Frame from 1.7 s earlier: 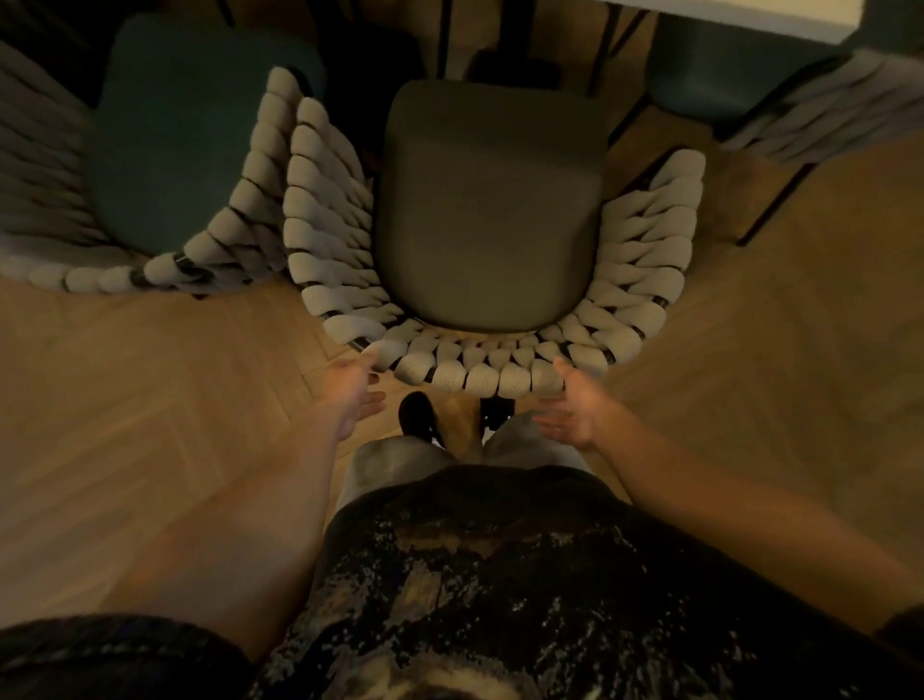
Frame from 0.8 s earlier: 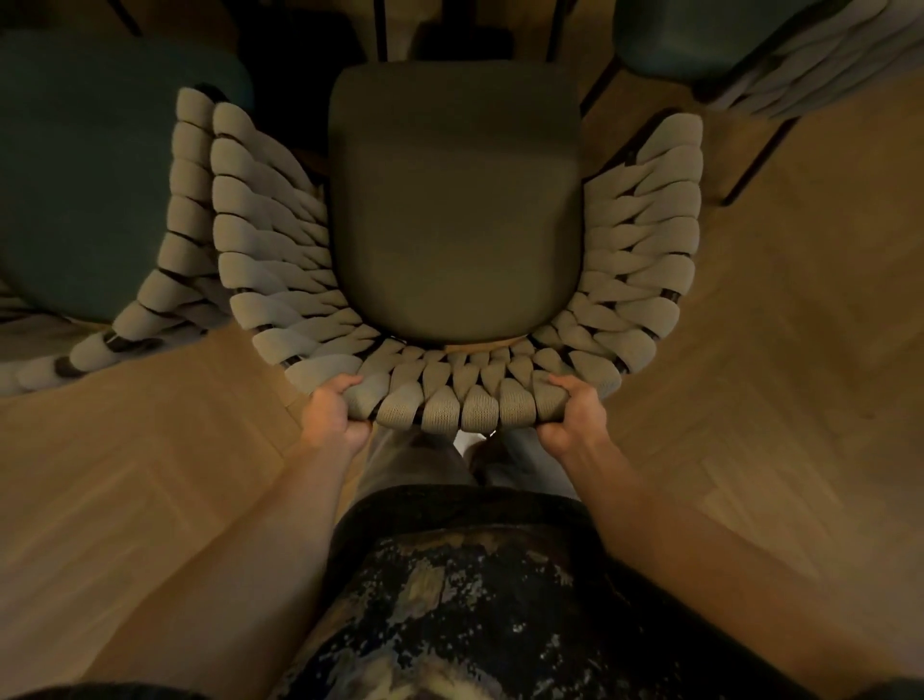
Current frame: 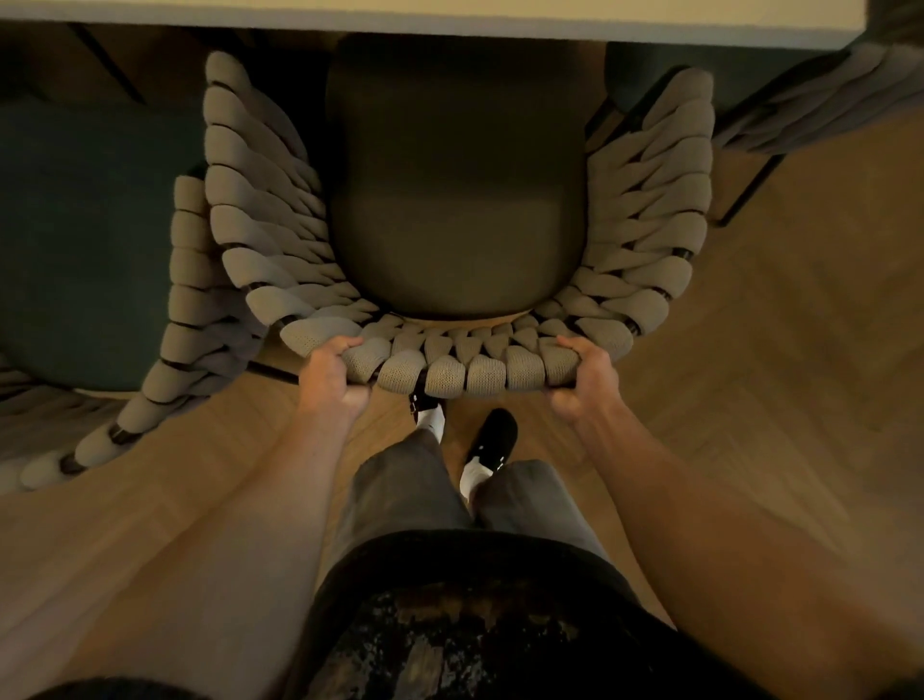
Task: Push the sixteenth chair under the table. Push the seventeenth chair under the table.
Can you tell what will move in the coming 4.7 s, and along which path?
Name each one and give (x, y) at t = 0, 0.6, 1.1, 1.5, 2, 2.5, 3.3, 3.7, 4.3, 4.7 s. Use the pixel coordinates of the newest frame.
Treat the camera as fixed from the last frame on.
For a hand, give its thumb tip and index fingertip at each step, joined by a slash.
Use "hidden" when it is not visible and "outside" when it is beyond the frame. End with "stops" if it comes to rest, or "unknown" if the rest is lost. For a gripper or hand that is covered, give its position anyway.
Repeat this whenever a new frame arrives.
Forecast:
olive-seat woven chair: (458, 209) (468, 193) (468, 193) (469, 188) (455, 186) stops
left hand: (369, 343)/(351, 336) (366, 304)/(354, 299) (363, 307)/(363, 298) (360, 293)/(350, 303) (372, 400)/(373, 393) (299, 552)/(300, 545) outside outside outside outside
right hand: (546, 341)/(557, 335) (539, 311)/(546, 309) (540, 312)/(544, 309) (555, 308)/(551, 321) (534, 396)/(528, 391) (421, 494)/(419, 494) (113, 622)/(116, 618) outside/(3, 582) outside outside

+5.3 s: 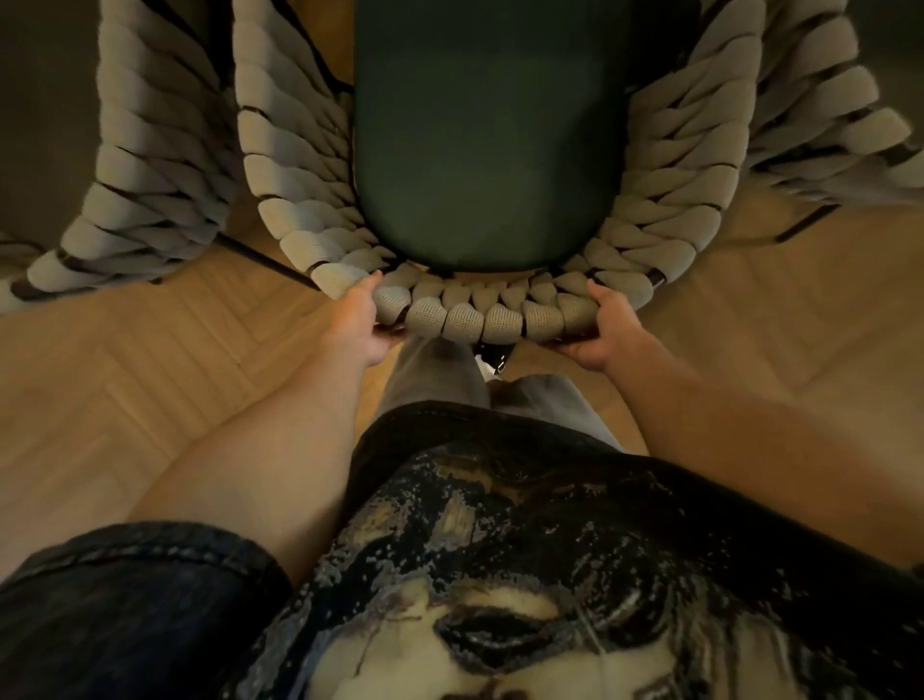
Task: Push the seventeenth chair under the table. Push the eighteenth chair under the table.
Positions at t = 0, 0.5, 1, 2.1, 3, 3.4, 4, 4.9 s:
green-seat woven chair: (491, 159) (489, 139) (495, 71) (481, 8) outside (303, 24) stops
left hand: (391, 275)/(396, 285) (391, 283)/(376, 280) (380, 216)/(368, 207) (373, 113)/(359, 108) (363, 90)/(352, 109) (372, 170)/(369, 161) (317, 340)/(321, 341) (92, 521)/(95, 521)
right hand: (576, 282)/(568, 298) (567, 295)/(574, 289) (578, 229)/(588, 224) (562, 119)/(578, 126) (566, 113)/(572, 131) (543, 189)/(539, 186) (445, 319)/(449, 319) (135, 445)/(138, 444)

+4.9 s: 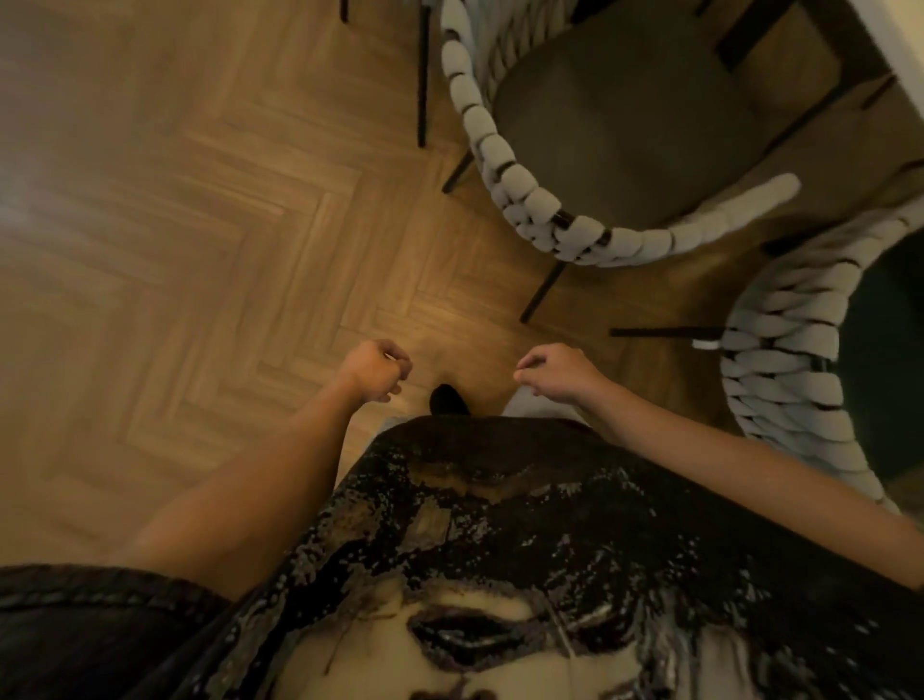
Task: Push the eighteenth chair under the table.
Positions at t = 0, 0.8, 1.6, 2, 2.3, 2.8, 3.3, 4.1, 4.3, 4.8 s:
olive-seat woven chair: (621, 130) (621, 130) (621, 130) (621, 130) (599, 137) (604, 135) (631, 112) (668, 105) stops
left hand: (407, 362)/(408, 365) (298, 197)/(302, 203) (380, 74)/(380, 82) (460, 51)/(450, 74) (480, 61)/(469, 78) (478, 74)/(474, 71) (513, 35)/(504, 45) (581, 14)/(571, 23) (580, 17)/(571, 24) (585, 5)/(574, 15)
right hand: (511, 372)/(513, 375) (420, 188)/(425, 194) (449, 143)/(446, 157) (543, 171)/(502, 200) (570, 194)/(548, 207) (559, 191)/(566, 204) (599, 162)/(607, 180) (662, 136)/(667, 151) (662, 137)/(667, 152) (675, 126)/(663, 148)

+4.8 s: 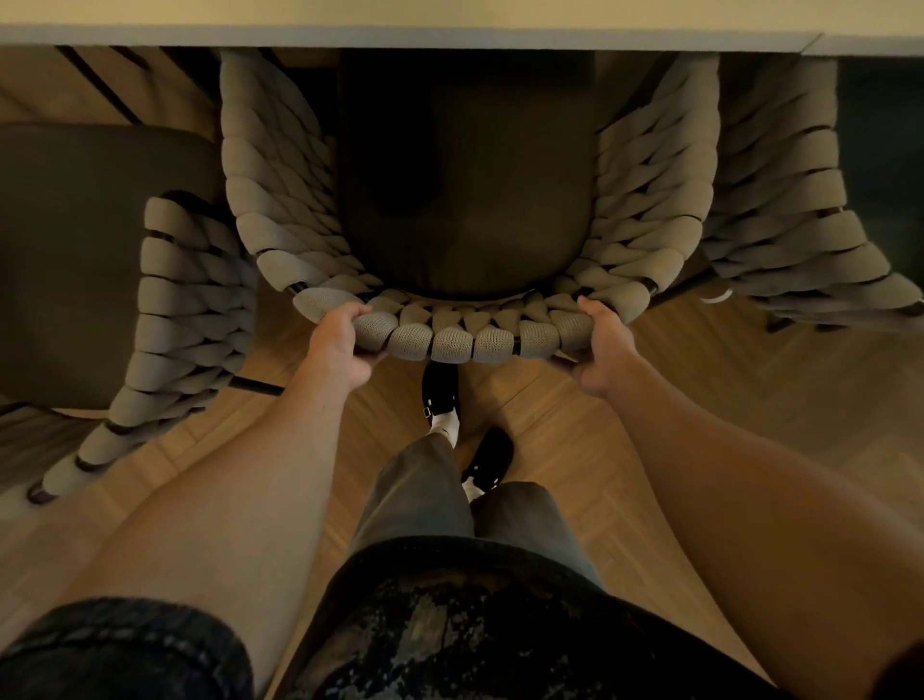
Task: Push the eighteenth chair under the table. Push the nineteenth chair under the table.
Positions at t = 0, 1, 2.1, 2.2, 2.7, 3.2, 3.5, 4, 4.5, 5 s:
olive-seat woven chair: (468, 195) (366, 221) stops
olive-seat woven chair: (87, 289) (87, 289) (87, 289) (87, 289) (87, 289) (87, 289) (87, 289) (87, 289) (89, 307) (70, 275)
left hand: (372, 308)/(364, 309) (326, 531)/(333, 533) outside outside outside outside outside outside outside outside
right hand: (568, 301)/(571, 312) (483, 502)/(484, 499) (150, 677)/(161, 672) (118, 677)/(124, 677) outside outside outside (8, 469)/(44, 484) (40, 466)/(62, 458) (4, 458)/(44, 438)

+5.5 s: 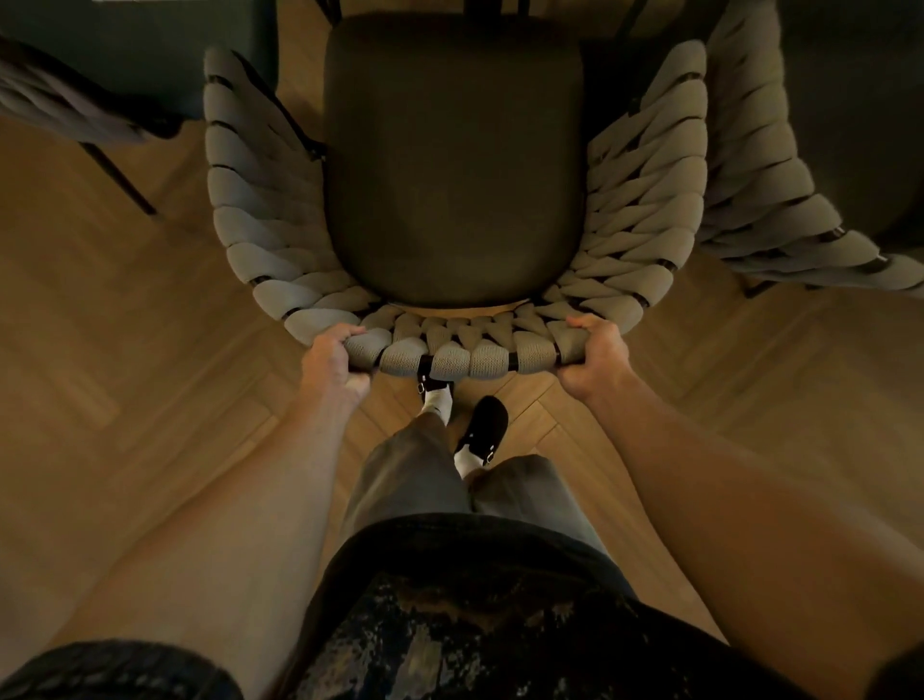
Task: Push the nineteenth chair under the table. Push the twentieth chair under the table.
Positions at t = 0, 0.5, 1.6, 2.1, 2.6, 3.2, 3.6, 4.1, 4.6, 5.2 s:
olive-seat woven chair: (455, 188) (446, 158) (170, 59) stops
left hand: (371, 332)/(358, 326) (356, 272)/(347, 271) (348, 356)/(347, 348) (288, 477)/(293, 474) (117, 534)/(127, 529) outside outside outside outside outside
right hand: (557, 328)/(566, 319) (543, 268)/(556, 266) (517, 358)/(516, 354) (433, 433)/(437, 439) (251, 425)/(262, 425) (22, 367)/(25, 376) outside outside outside outside

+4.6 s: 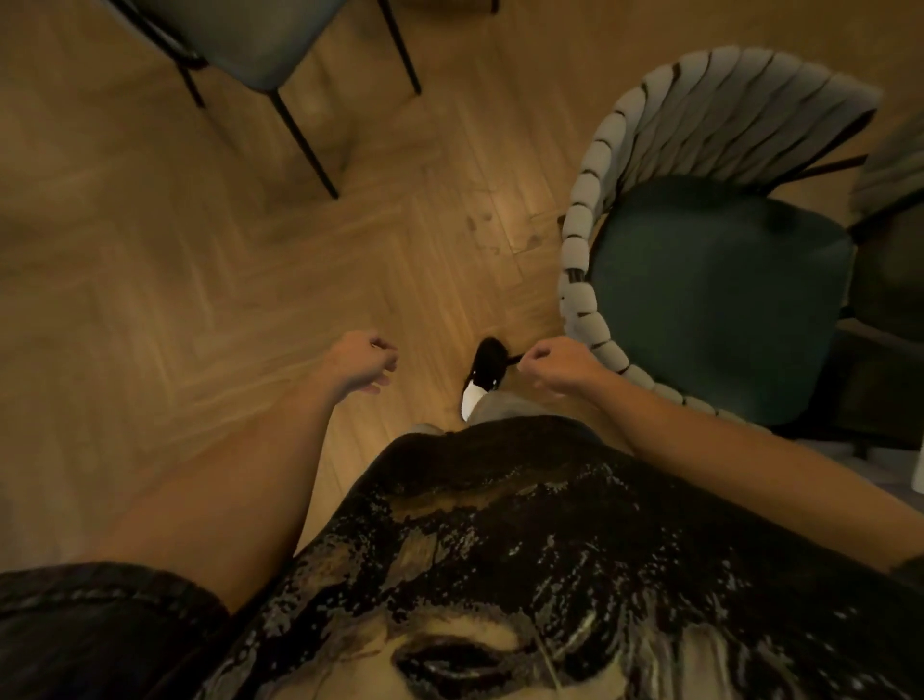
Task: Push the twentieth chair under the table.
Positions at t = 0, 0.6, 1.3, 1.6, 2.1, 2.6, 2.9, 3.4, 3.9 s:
green-seat woven chair: (715, 281) (715, 281) (715, 281) (715, 281) (690, 281) (711, 288) stops
left hand: (393, 351)/(394, 352) (417, 185)/(416, 190) (544, 113)/(543, 121) (587, 109)/(585, 116) (653, 83)/(653, 90) (675, 98)/(677, 96) (680, 106)/(673, 102) (683, 134)/(678, 127) (682, 123)/(674, 129)
right hand: (518, 363)/(518, 371) (519, 245)/(515, 259) (547, 235)/(539, 238) (568, 237)/(552, 245) (585, 270)/(575, 280) (618, 281)/(608, 290) (624, 283)/(608, 282) (631, 276)/(622, 286) (633, 264)/(621, 274)

